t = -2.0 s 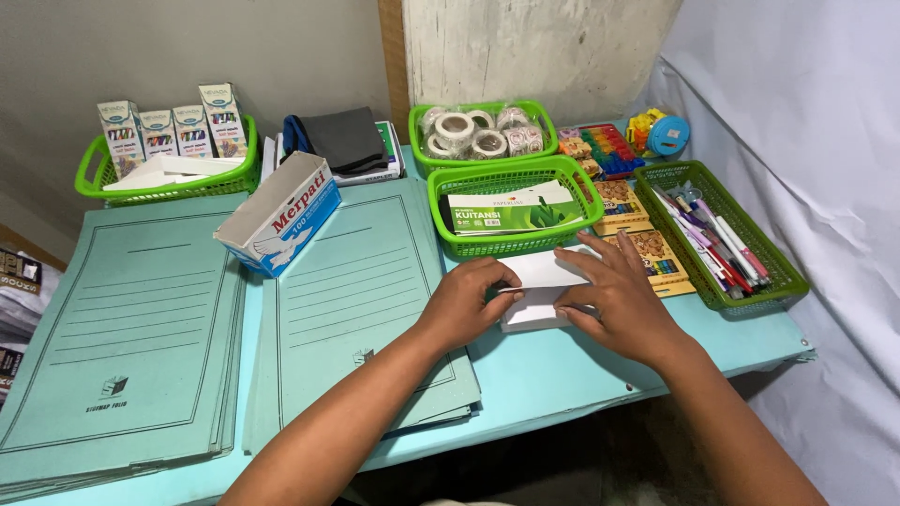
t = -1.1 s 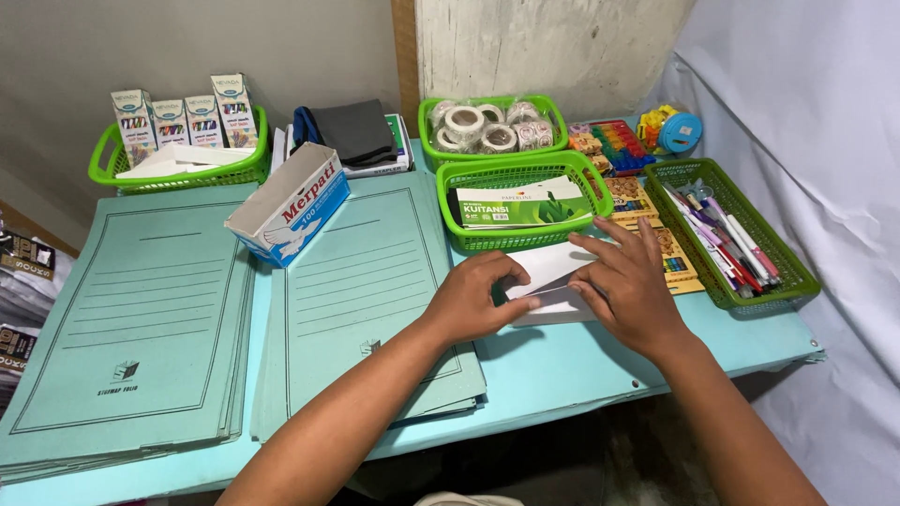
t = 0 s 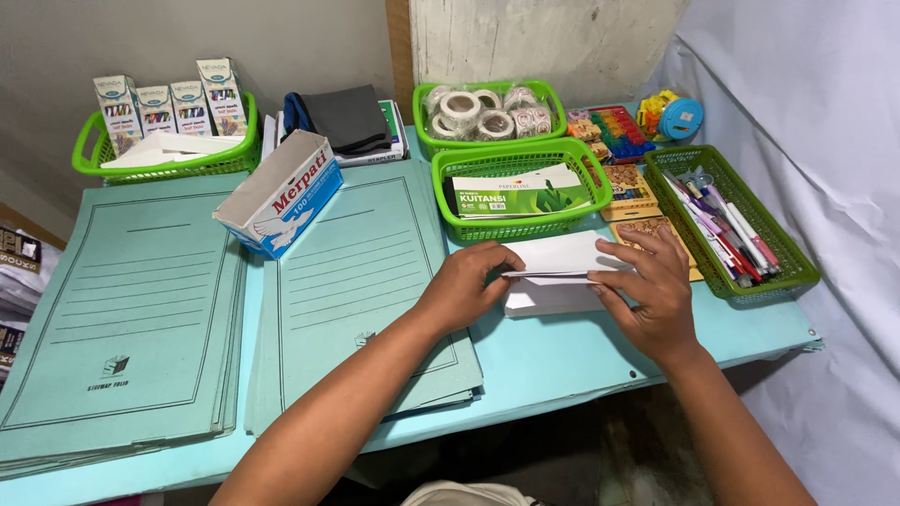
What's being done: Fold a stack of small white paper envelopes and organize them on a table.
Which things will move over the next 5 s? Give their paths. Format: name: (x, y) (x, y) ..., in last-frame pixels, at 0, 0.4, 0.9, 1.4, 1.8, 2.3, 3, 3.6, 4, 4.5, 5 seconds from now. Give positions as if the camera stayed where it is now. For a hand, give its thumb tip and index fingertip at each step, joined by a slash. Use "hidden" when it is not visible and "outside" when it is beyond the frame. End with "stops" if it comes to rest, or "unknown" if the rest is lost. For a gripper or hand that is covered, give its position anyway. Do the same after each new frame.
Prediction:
bunch of small white envelopes: (557, 257) (560, 256) (555, 260) (554, 251) (559, 260) (559, 253) (439, 258) (362, 268) (350, 235) (346, 242) (252, 129)
left hand: (509, 281)/(518, 268) (506, 273)/(514, 262) (520, 301)/(522, 273) (502, 271)/(513, 258) (513, 285)/(517, 270) (503, 275)/(513, 258) (386, 264)/(393, 264) (282, 250)/(297, 220) (265, 222)/(317, 209) (317, 256)/(303, 228) (230, 156)/(218, 141)
right hand: (594, 287)/(593, 280) (589, 308)/(589, 297) (574, 284)/(580, 278) (570, 306)/(566, 296) (572, 293)/(574, 290) (579, 276)/(590, 262) (481, 237)/(463, 195) (406, 241)/(403, 214) (386, 232)/(380, 215) (380, 225)/(373, 216) (396, 227)/(395, 187)

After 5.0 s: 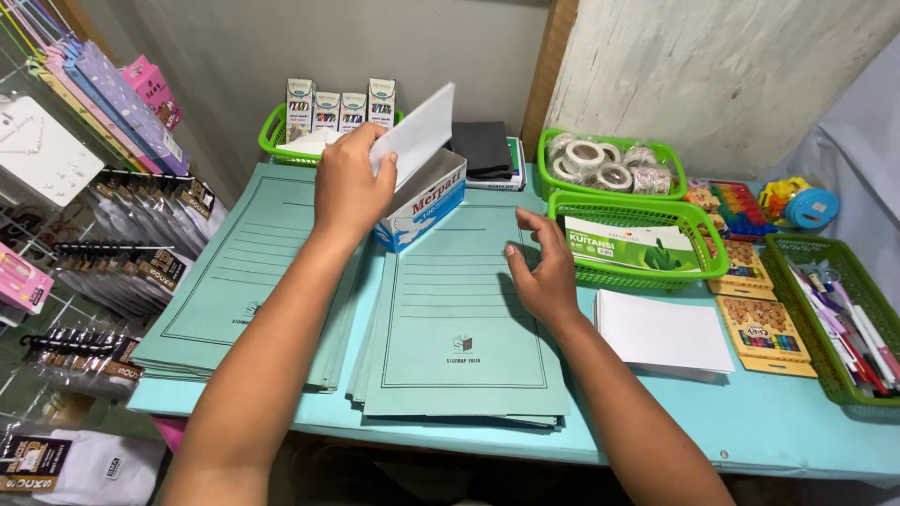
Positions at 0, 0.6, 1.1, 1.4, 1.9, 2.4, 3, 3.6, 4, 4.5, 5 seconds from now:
bunch of small white envelopes: hidden hidden hidden (649, 334) (653, 314) (657, 298) (658, 303) (665, 303) (663, 300) (665, 304) (665, 296)
left hand: (393, 155)/(387, 141) (418, 179)/(403, 150) (557, 301)/(560, 274) (614, 382)/(631, 344) (622, 339)/(625, 322) (621, 307)/(627, 299) (602, 318)/(629, 313) (614, 310)/(633, 296) (613, 323)/(627, 316) (625, 339)/(640, 325) (610, 311)/(629, 296)
right hand: (509, 248)/(519, 212) (512, 247)/(522, 209) (586, 279)/(586, 252) (661, 374)/(652, 324) (662, 354)/(659, 317) (683, 317)/(691, 299) (663, 365)/(662, 352) (665, 358)/(671, 350) (661, 360)/(661, 346) (673, 346)/(679, 343) (658, 353)/(662, 338)

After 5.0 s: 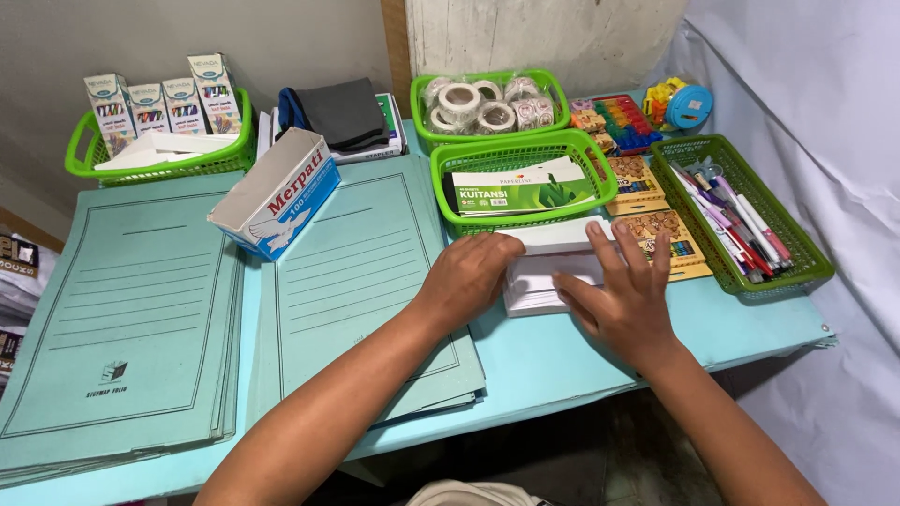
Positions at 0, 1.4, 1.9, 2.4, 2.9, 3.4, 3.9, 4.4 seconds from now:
bunch of small white envelopes: (554, 238) (557, 242) (554, 245) (571, 259) (519, 275) (382, 227) (358, 266) (360, 254)
left hand: (505, 266)/(517, 248) (506, 276)/(521, 253) (507, 282)/(516, 270) (509, 281)/(525, 270) (470, 289)/(472, 290) (334, 282)/(330, 282) (240, 261)/(260, 226) (309, 263)/(297, 241)
right hand: (561, 294)/(560, 279) (558, 285)/(564, 280) (558, 287)/(574, 289) (653, 285)/(663, 270) (633, 238)/(569, 230) (436, 206)/(437, 161) (395, 248)/(391, 215) (395, 239)/(397, 199)

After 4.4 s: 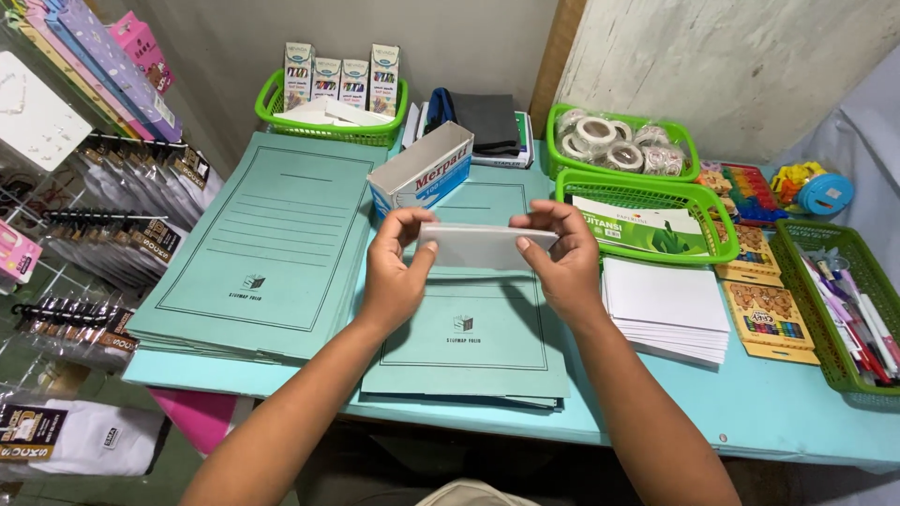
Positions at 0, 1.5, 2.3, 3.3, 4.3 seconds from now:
blue and white Merpati envelope box: (423, 170) (433, 175) (437, 178) (442, 179) (479, 169)
bunch of small white envelopes: (482, 246) (428, 144) (439, 145) hidden hidden
left hand: (435, 241)/(432, 219) (403, 160)/(390, 136) (413, 163)/(397, 143) (444, 156)/(434, 143) (451, 184)/(460, 153)
right hand: (520, 242)/(532, 206) (491, 136)/(484, 104) (507, 163)/(511, 124) (570, 204)/(573, 166) (619, 254)/(624, 231)

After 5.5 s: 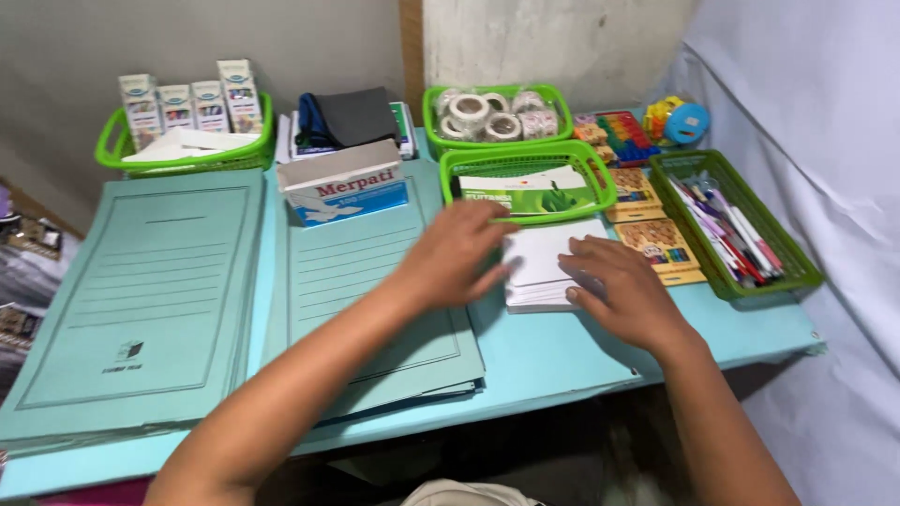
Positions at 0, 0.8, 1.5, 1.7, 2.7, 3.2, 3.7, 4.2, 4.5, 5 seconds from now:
bunch of small white envelopes: (551, 253) (568, 247) (567, 245) (569, 244) (565, 243) (563, 244) (560, 248) (568, 259) stops
left hand: (511, 267)/(515, 229) (527, 265)/(541, 251) (530, 267)/(545, 254) (532, 265)/(546, 253) (526, 257)/(541, 238) (524, 257)/(541, 240) (538, 273)/(552, 253) (522, 261)/(539, 247) (520, 261)/(536, 246) (509, 263)/(536, 240)
right hand: (572, 292)/(565, 259) (574, 287)/(586, 274) (583, 279)/(582, 270) (584, 274)/(585, 267) (575, 314)/(577, 289) (579, 314)/(576, 295) (584, 267)/(586, 255) (572, 301)/(574, 287) (570, 314)/(562, 291) (576, 310)/(569, 296)

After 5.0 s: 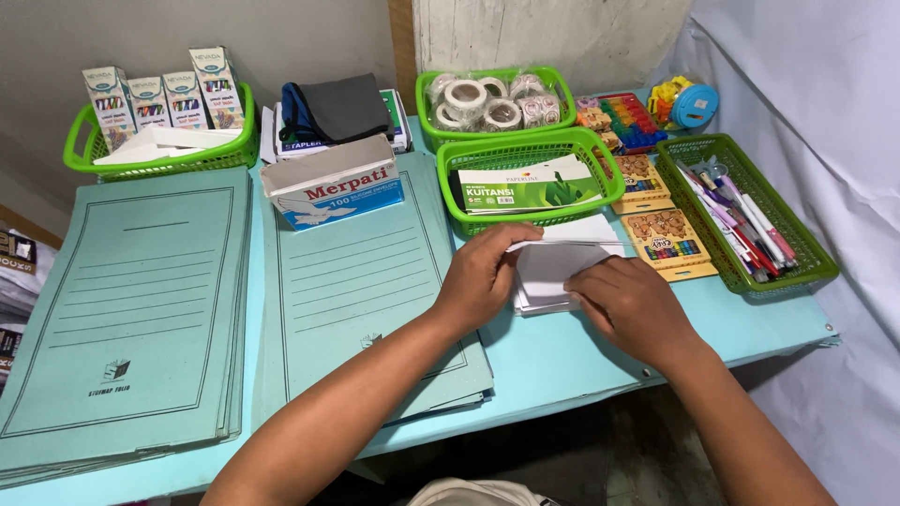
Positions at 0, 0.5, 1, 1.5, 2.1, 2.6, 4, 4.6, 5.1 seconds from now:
bunch of small white envelopes: (565, 256) (576, 255) (568, 237) (576, 254) (575, 254) (480, 237) (356, 225) (314, 151) (317, 150)
left hand: (508, 257)/(536, 233) (545, 294)/(553, 263) (519, 252)/(531, 236) (553, 298)/(552, 260) (514, 268)/(539, 255) (415, 245)/(435, 225) (313, 229)/(310, 216) (260, 159)/(252, 151) (262, 159)/(252, 148)
right hand: (577, 302)/(570, 288) (581, 272)/(584, 267) (576, 312)/(564, 291) (589, 273)/(590, 267) (676, 264)/(683, 242) (522, 230)/(513, 197) (397, 211)/(396, 197) (355, 127)/(352, 118) (357, 129)/(352, 119)

